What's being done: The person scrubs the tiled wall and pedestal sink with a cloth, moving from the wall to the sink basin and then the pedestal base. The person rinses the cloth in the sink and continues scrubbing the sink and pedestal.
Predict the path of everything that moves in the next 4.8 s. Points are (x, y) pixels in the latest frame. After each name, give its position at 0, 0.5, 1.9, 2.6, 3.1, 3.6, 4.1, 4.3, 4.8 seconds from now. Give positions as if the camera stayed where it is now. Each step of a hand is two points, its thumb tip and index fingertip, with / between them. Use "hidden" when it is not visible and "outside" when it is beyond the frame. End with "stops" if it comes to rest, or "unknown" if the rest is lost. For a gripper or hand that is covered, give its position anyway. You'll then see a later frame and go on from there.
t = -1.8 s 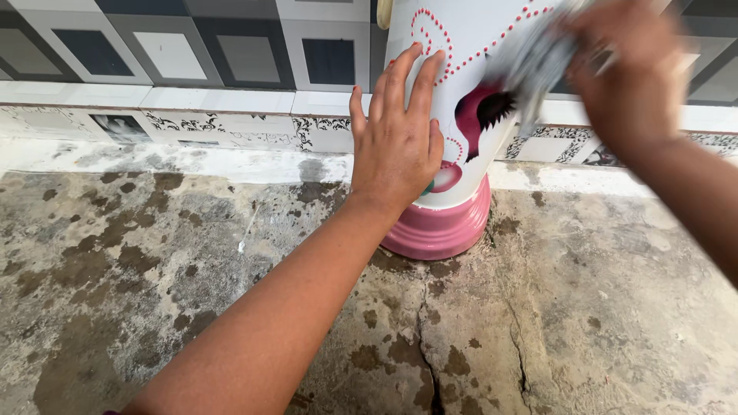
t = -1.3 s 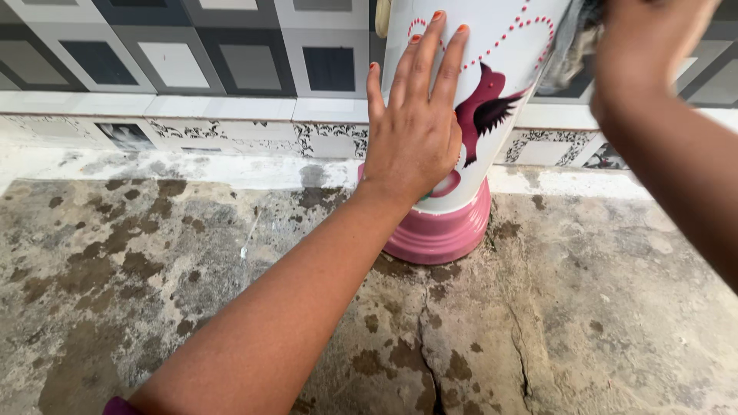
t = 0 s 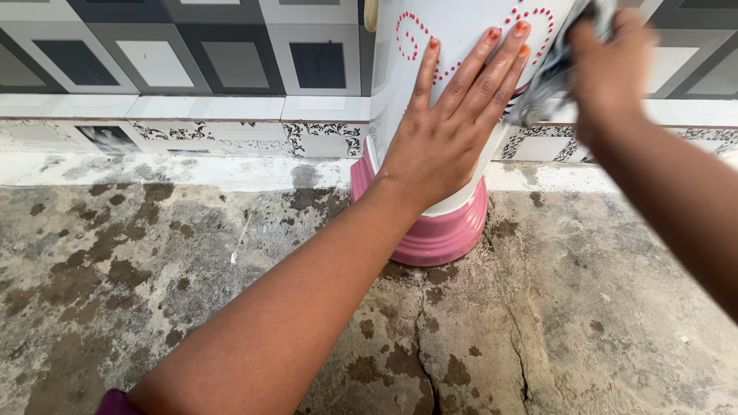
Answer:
light blue-grey cloth: (558, 71) hidden (486, 173) (458, 206) outside (525, 101) (488, 160) (464, 207) (535, 186)
left hand: (469, 116)/(522, 51) (467, 125)/(526, 71) (440, 180)/(484, 151) (404, 187)/(457, 150) (416, 105)/outside (456, 44)/outside (484, 122)/(539, 49) (482, 126)/(536, 85) (474, 183)/(507, 146)
right hand: (574, 29)/(579, 15) (543, 0)/(510, 1) (482, 141)/(472, 142) (473, 183)/(463, 188) (580, 2)/outside outside (499, 125)/(474, 127) (475, 192)/(459, 197) (485, 145)/(477, 149)

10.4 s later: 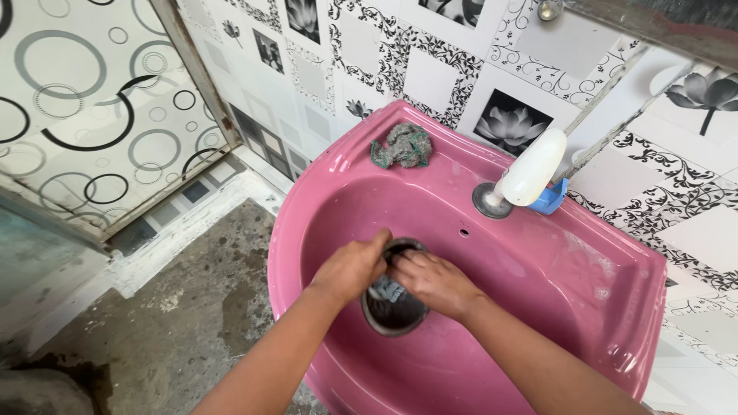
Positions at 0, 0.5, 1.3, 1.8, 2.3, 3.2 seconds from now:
light blue-grey cloth: (389, 288) (429, 307) (443, 238) (391, 222) (477, 286) (379, 222)
small steel bowl: (395, 290) (379, 282) (385, 306) stops
left hand: (379, 262)/(385, 238) (347, 267)/(336, 250) (325, 306)/(312, 270) (332, 309)/(289, 267) (334, 310)/(290, 270) (341, 315)/(296, 275)
right hand: (411, 281)/(392, 268) (440, 303)/(421, 291) (457, 258)/(429, 240) (410, 227)/(388, 223) (502, 270)/(471, 274) (405, 223)/(375, 222)

